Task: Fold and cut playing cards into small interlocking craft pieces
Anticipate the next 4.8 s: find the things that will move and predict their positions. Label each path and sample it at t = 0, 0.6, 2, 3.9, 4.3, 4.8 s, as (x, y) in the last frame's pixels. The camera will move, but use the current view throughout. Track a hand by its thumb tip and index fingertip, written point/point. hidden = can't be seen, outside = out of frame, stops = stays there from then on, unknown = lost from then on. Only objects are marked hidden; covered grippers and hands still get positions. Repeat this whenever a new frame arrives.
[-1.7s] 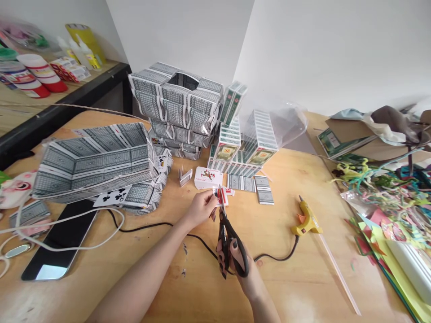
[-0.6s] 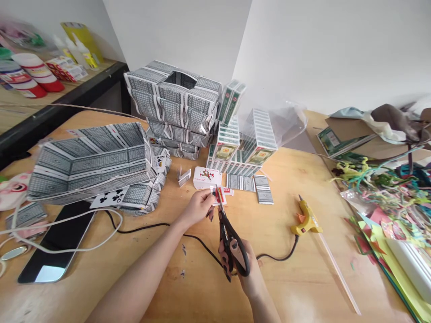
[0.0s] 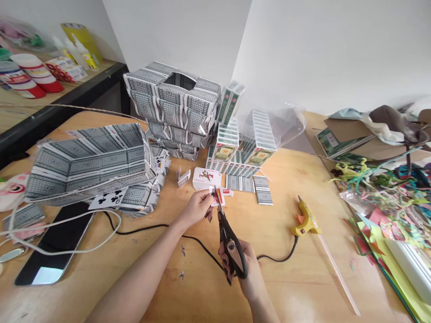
black-handled scissors: (227, 233) (228, 230) (262, 223) stops
red and white printed card piece: (216, 197) (218, 203) (220, 218) (226, 199) stops
left hand: (214, 198)/(213, 205) (218, 202)/(214, 211) (232, 226)/(227, 231) (224, 202)/(221, 201) (219, 202)/(223, 201) (218, 201)/(223, 201)
right hand: (227, 242)/(223, 258) (227, 236)/(221, 252) (230, 232)/(229, 246) (231, 204)/(230, 192) (233, 207)/(227, 203) (233, 206)/(225, 202)

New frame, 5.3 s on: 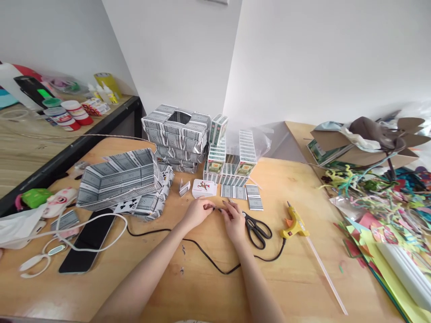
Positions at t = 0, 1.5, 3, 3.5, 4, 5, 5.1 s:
red and white printed card piece: (215, 208) hidden hidden hidden hidden (183, 202) (183, 202)
joker playing card: (205, 187) (207, 188) (211, 193) stops
left hand: (211, 208)/(214, 207) (206, 194)/(207, 192) (210, 204)/(208, 180) (207, 200)/(206, 183) (209, 195)/(206, 188) (207, 192)/(206, 186) (207, 192)/(206, 187)
right hand: (225, 211)/(223, 204) (227, 210)/(224, 211) (215, 195)/(215, 187) (210, 205)/(214, 185) (214, 196)/(214, 187) (214, 194)/(213, 191) (214, 194)/(213, 191)

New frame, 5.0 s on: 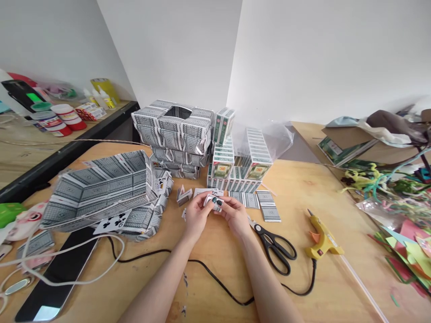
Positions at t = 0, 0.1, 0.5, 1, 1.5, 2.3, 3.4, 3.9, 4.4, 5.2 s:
joker playing card: (215, 203) (215, 203) (215, 203) (215, 206) (215, 208) (216, 205) (214, 209) stops
left hand: (213, 201)/(211, 193) (213, 201)/(212, 195) (213, 201)/(211, 197) (213, 202)/(212, 198) (213, 203)/(211, 198) (215, 203)/(214, 211) (213, 206)/(209, 217) (214, 206)/(209, 216) (213, 204)/(212, 211) (216, 202)/(214, 206)
right hand: (222, 204)/(220, 199) (222, 203)/(221, 200) (222, 203)/(221, 201) (221, 203)/(219, 202) (220, 205)/(217, 206) (222, 206)/(219, 211) stops

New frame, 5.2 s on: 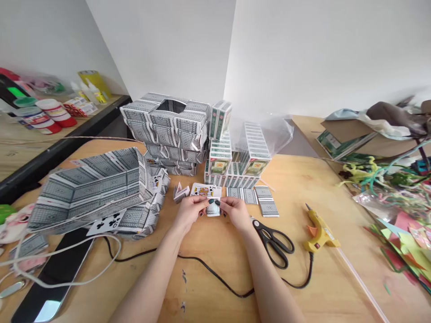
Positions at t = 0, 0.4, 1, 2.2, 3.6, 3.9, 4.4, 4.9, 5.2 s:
right hand: (218, 202)/(217, 206) (218, 201)/(217, 207) (219, 200)/(218, 204) (219, 201)/(219, 208) (217, 204)/(220, 213) stops

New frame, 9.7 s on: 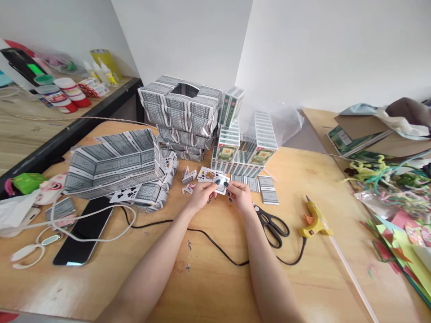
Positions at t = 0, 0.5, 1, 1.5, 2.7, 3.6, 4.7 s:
joker playing card: (222, 185) (217, 190) (214, 193) (214, 194) (216, 192) (224, 185) (218, 184)
left hand: (218, 183)/(214, 197) (217, 183)/(213, 194) (216, 182)/(214, 191) (214, 181)/(210, 192) (215, 182)/(209, 192) (220, 187)/(215, 196) (211, 186)/(216, 186)
right hand: (226, 185)/(228, 192) (223, 188)/(225, 195) (221, 192)/(222, 197) (219, 192)/(222, 198) (220, 187)/(225, 197) (228, 181)/(230, 192) (223, 187)/(218, 184)

